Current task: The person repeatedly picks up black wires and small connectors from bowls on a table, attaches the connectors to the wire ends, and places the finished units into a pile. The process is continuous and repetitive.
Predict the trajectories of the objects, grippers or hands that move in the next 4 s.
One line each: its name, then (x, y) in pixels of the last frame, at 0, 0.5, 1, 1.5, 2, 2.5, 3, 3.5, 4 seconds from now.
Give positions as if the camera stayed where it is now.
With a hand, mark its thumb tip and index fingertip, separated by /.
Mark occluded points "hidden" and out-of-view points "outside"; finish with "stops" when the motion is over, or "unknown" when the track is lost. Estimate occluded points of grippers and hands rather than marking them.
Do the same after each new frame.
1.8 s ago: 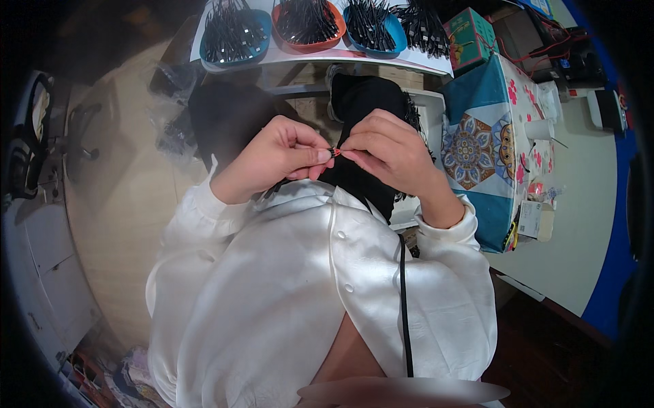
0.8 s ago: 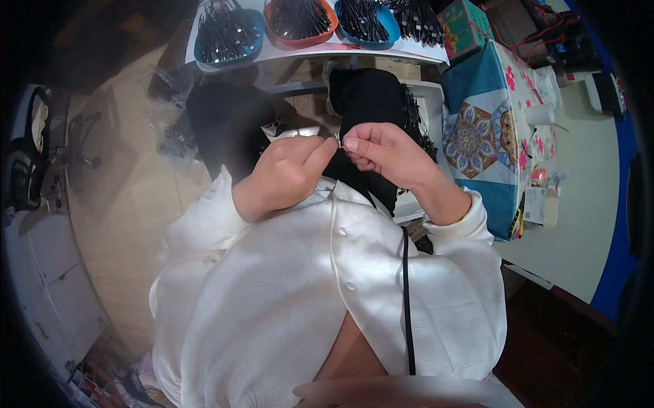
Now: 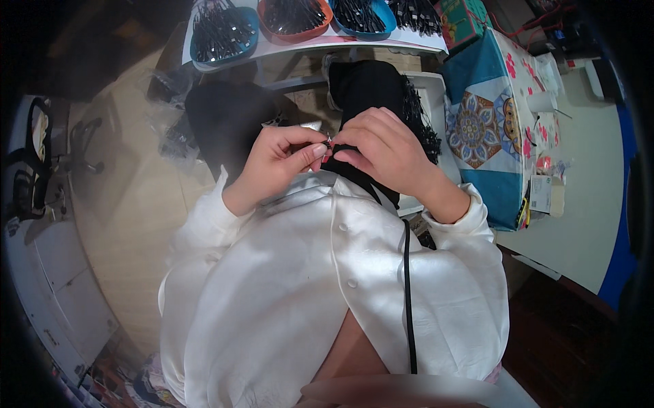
black multi-connector cable bundle: (327, 145) (324, 153) (302, 160) (320, 153) (320, 147) (321, 152) (330, 162) (325, 156) (280, 50)
left hand: (323, 151)/(330, 149) (317, 153)/(327, 156) (301, 148)/(311, 143) (311, 153)/(321, 149) (311, 145)/(321, 142) (309, 150)/(323, 151) (321, 162)/(332, 159) (320, 158)/(328, 157) (273, 33)/(278, 35)
right hand: (342, 154)/(346, 141) (334, 162)/(332, 139) (358, 124)/(364, 111) (336, 150)/(336, 138) (340, 147)/(342, 134) (347, 147)/(344, 133) (341, 163)/(343, 155) (334, 166)/(336, 148) (349, 88)/(346, 65)

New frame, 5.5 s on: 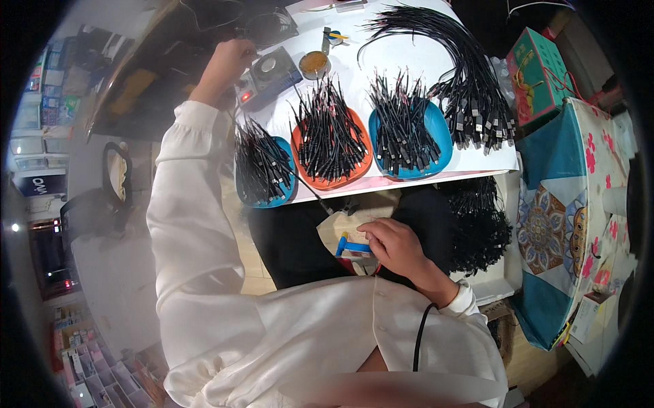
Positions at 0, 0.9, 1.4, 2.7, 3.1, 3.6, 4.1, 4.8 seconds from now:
black multi-connector cable bundle: (281, 163) (284, 167) (272, 180) (460, 195) hidden hidden hidden hidden
short black connector cable: hidden hidden hidden hidden hidden (250, 168) (296, 231) (318, 280)
short black connector cable: hidden hidden hidden hidden hidden (355, 118) (357, 213) (329, 269)
left hand: (253, 56)/(253, 54) (257, 69)/(257, 65) (246, 72)/(248, 65) (283, 224)/(288, 216) (268, 138)/(258, 147) (244, 160)/(254, 155) (288, 208)/(305, 207) (313, 267)/(323, 257)
right hand: (370, 237)/(364, 229) (369, 237)/(363, 228) (379, 243)/(374, 235) (444, 189)/(451, 193) (456, 203)/(459, 206) (359, 115)/(366, 112) (356, 215)/(362, 210) (349, 282)/(357, 275)

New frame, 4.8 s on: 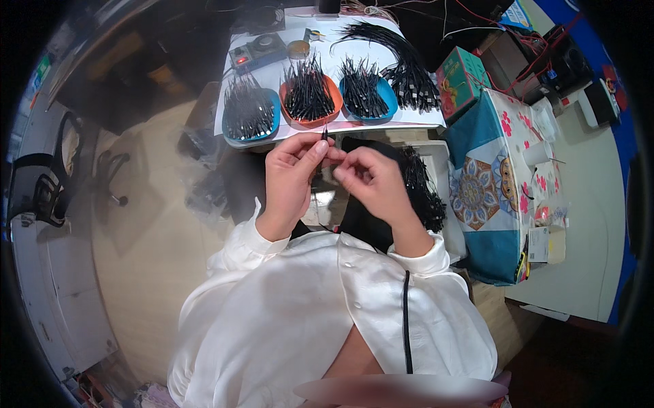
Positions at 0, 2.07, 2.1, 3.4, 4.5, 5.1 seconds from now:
short black connector cable: (319, 161) (337, 181) (338, 181) (320, 170) (337, 176) (342, 182)
short black connector cable: (326, 155) (340, 181) (342, 182) (323, 170) (338, 177) (344, 181)
left hand: (319, 144)/(326, 137) (337, 185)/(342, 179) (338, 187)/(343, 181) (324, 143)/(335, 137) (334, 166)/(347, 167) (344, 183)/(352, 185)
right hand: (340, 175)/(346, 167) (346, 167)/(335, 165) (346, 170)/(334, 166) (333, 168)/(338, 162) (351, 155)/(349, 154) (351, 162)/(347, 164)

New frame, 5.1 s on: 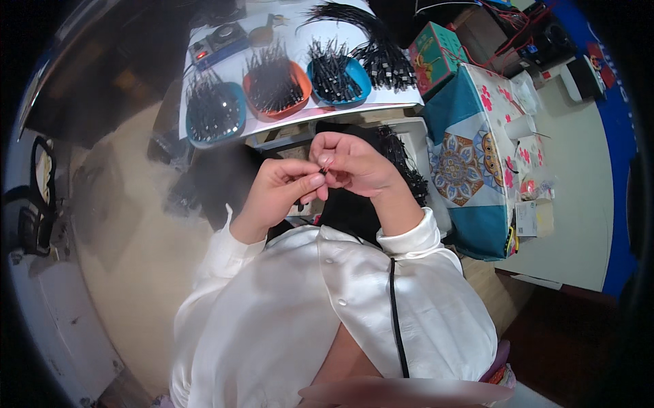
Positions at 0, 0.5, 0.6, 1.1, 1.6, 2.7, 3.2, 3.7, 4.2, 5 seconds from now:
short black connector cable: (317, 177) (305, 159) (303, 160) (297, 152) (274, 163) (304, 172) (308, 173) (313, 185) (324, 194) (324, 193)
short black connector cable: (320, 176) (306, 161) (305, 163) (300, 154) (277, 166) (308, 171) (310, 172) (315, 185) (327, 194) (326, 193)
long black USB cable: hidden (384, 40) (381, 38) (388, 92) (297, 210) (321, 183) (319, 184) (306, 233) (329, 198) (326, 196)
left hand: (320, 178)/(329, 179) (312, 144)/(322, 145) (312, 143)/(320, 146) (297, 124)/(310, 122) (268, 130)/(281, 123) (305, 174)/(313, 164) (307, 176)/(306, 168) (310, 188)/(320, 190) (325, 199)/(333, 196) (322, 195)/(332, 201)
right hand: (325, 155)/(321, 157) (386, 51)/(390, 53) (383, 51)/(389, 52) (392, 61)/(390, 65) (294, 217)/(296, 207) (332, 159)/(328, 152) (328, 177)/(330, 174) (328, 180)/(323, 173) (341, 183)/(333, 184) (330, 183)/(325, 181)

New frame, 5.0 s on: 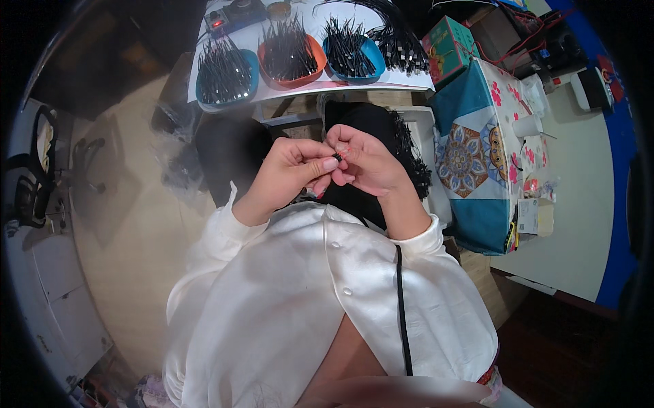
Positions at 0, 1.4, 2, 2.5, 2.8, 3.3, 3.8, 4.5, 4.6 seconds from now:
short black connector cable: (334, 158) (322, 154) (320, 166) (326, 174) (333, 171) (329, 180) (329, 185) (323, 187) (324, 190)
long black USB cable: (337, 160) (324, 155) (322, 167) (327, 174) (328, 177) (329, 181) (330, 185) (324, 188) (325, 191)
left hand: (332, 160)/(342, 167) (321, 156)/(327, 164) (319, 167)/(324, 176) (326, 174)/(327, 183) (321, 182)/(327, 178) (326, 185)/(327, 185) (327, 187)/(330, 193) (321, 190)/(328, 193) (321, 190)/(329, 190)
right hand: (342, 147)/(336, 146) (337, 138)/(342, 154) (350, 170)/(344, 133) (344, 176)/(343, 166) (339, 171)/(337, 175) (343, 182)/(346, 172) (346, 190)/(345, 179) (339, 192)/(341, 183) (342, 191)/(345, 184)

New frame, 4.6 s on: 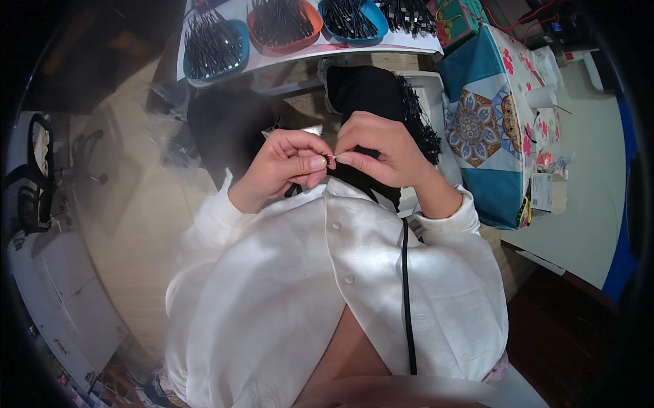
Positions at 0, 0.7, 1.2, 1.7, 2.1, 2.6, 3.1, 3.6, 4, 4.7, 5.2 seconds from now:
short black connector cable: (325, 160) (320, 161) (322, 157) (323, 158) (326, 162) (294, 100) (309, 59) (302, 60) hidden hidden hidden
long black USB cable: (326, 161) (321, 162) (323, 158) (324, 159) (326, 163) (301, 99) (315, 59) (303, 60) (246, 37) (241, 61) (240, 58)
left hand: (322, 160)/(331, 161) (312, 160)/(323, 156) (314, 156)/(325, 153) (313, 159)/(324, 156) (319, 163)/(331, 159) (306, 103)/(308, 100) (314, 63)/(316, 58) (300, 57)/(308, 40) outside outside outside
right hand: (345, 160)/(348, 154) (351, 139)/(351, 133) (342, 157)/(341, 145) (347, 155)/(348, 142) (336, 162)/(342, 151) (333, 115)/(334, 87) (335, 71)/(340, 53) (354, 61)/(361, 53) (322, 80)/(326, 76) stops

